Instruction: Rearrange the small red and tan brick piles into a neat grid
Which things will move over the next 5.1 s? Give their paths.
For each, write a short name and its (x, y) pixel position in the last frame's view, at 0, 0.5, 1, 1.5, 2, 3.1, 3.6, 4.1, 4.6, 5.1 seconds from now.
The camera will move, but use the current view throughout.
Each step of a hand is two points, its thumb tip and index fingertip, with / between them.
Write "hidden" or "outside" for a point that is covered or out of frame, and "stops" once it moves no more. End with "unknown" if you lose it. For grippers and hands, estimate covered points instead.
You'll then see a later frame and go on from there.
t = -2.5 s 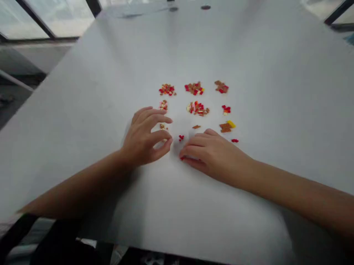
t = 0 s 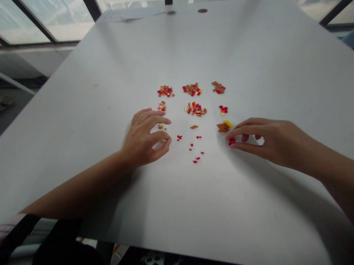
right hand: (230, 142)/(225, 140) (230, 142)/(228, 143) (232, 141)/(230, 143) (236, 141)/(228, 141) (233, 141)/(227, 141) (231, 135)/(225, 138) (202, 137)/(195, 137) (206, 138)/(202, 141) (201, 153)/(197, 158) (200, 154)/(196, 159)

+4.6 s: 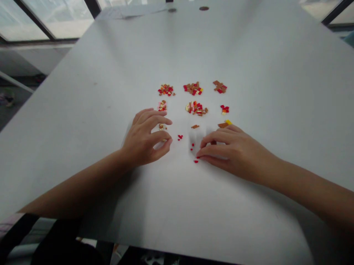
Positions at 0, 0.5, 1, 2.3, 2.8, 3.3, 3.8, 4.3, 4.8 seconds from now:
tiny red brick: (199, 158) (199, 158) (237, 135) hidden hidden hidden hidden hidden hidden
tiny red brick: (196, 161) (196, 161) (196, 161) (196, 161) (230, 139) hidden hidden hidden hidden
tiny red brick: (203, 152) (203, 152) (203, 152) (203, 152) (203, 152) (203, 152) (203, 152) (204, 153) (208, 143)
right hand: (203, 153)/(198, 158) (202, 154)/(198, 159) (241, 132)/(236, 136) (199, 160)/(195, 161) (231, 137)/(229, 141) (237, 141)/(234, 143) (230, 145)/(227, 147) (211, 154)/(203, 154) (211, 142)/(209, 144)

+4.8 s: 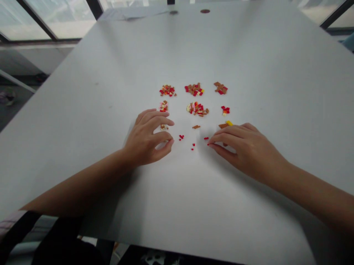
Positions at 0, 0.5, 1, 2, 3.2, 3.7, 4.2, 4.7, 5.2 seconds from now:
tan and red brick pile: (221, 88) (221, 88) (221, 88) (221, 88) (221, 88) (221, 88) (222, 86) (224, 84) (260, 75)
tiny red brick: (194, 145) (194, 145) (205, 142) hidden hidden hidden hidden hidden hidden
tiny red brick: (192, 149) (192, 149) (192, 149) (184, 138) hidden hidden hidden hidden hidden
left hand: (171, 138)/(170, 141) (171, 138)/(169, 141) (171, 139)/(169, 141) (170, 139)/(172, 140) (171, 136)/(180, 128) (176, 139)/(173, 111) (180, 147)/(170, 100) (182, 148)/(172, 101) (181, 147)/(173, 102)
right hand: (212, 142)/(210, 145) (209, 141)/(203, 140) (215, 140)/(205, 141) (190, 134)/(184, 136) (187, 146)/(180, 146) (239, 88)/(226, 83) (220, 82)/(211, 80) (219, 80)/(210, 80) (255, 72)/(245, 75)

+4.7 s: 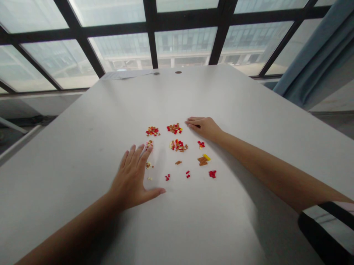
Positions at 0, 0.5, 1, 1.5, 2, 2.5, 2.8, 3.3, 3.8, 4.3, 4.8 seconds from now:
tan and red brick pile: (195, 126) (219, 118) (228, 118) stops
small red and cream brick pile: (201, 144) (201, 144) (201, 144) (201, 145) (202, 142) (231, 134) (242, 130) (244, 135) stops
tan and yellow plate pile: (204, 160) (204, 160) (204, 160) (204, 160) (204, 160) (204, 160) (204, 160) (204, 160) (204, 159) (215, 158) (214, 160)
right hand: (189, 125)/(183, 125) (214, 118)/(209, 119) (228, 110)/(225, 112) (196, 145)/(195, 140) (197, 143)/(198, 144) (222, 134)/(227, 136) (233, 127)/(238, 130) (239, 122)/(239, 128) (200, 167)/(197, 163) (210, 165)/(209, 162) (221, 156)/(217, 157)

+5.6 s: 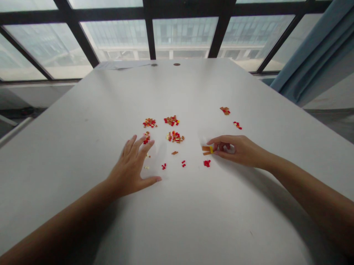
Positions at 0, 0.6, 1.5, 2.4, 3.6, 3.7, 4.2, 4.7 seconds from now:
tan and yellow plate pile: (209, 149) (209, 149) (243, 140) stops
small red brick pile: (207, 163) (207, 163) (207, 163) (215, 161) hidden hidden (251, 155) (251, 155)
right hand: (214, 151)/(208, 146) (210, 150)/(204, 149) (232, 146)/(226, 140) (219, 162)/(211, 163) (228, 158)/(220, 157) (218, 159)/(209, 159) (249, 149)/(242, 148) (256, 153)/(252, 153)

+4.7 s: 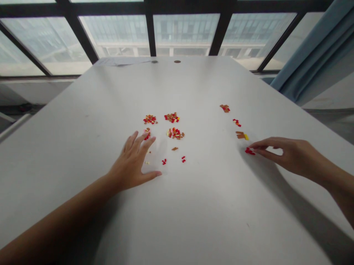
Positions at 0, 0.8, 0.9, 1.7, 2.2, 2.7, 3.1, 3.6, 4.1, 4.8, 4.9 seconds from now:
red, tan and yellow brick pile: (172, 118) (172, 118) (172, 118) (172, 115) (194, 108) (198, 109) (202, 109) (207, 110) stops
large red, tan and cream brick pile: (175, 133) (175, 133) (175, 133) (175, 133) (175, 133) (175, 133) (175, 133) (172, 137) (184, 134) (219, 131) (219, 131)
right hand: (254, 149)/(251, 149) (218, 135)/(214, 134) (187, 124)/(182, 124) (166, 115)/(160, 115) (189, 107)/(187, 107) unknown

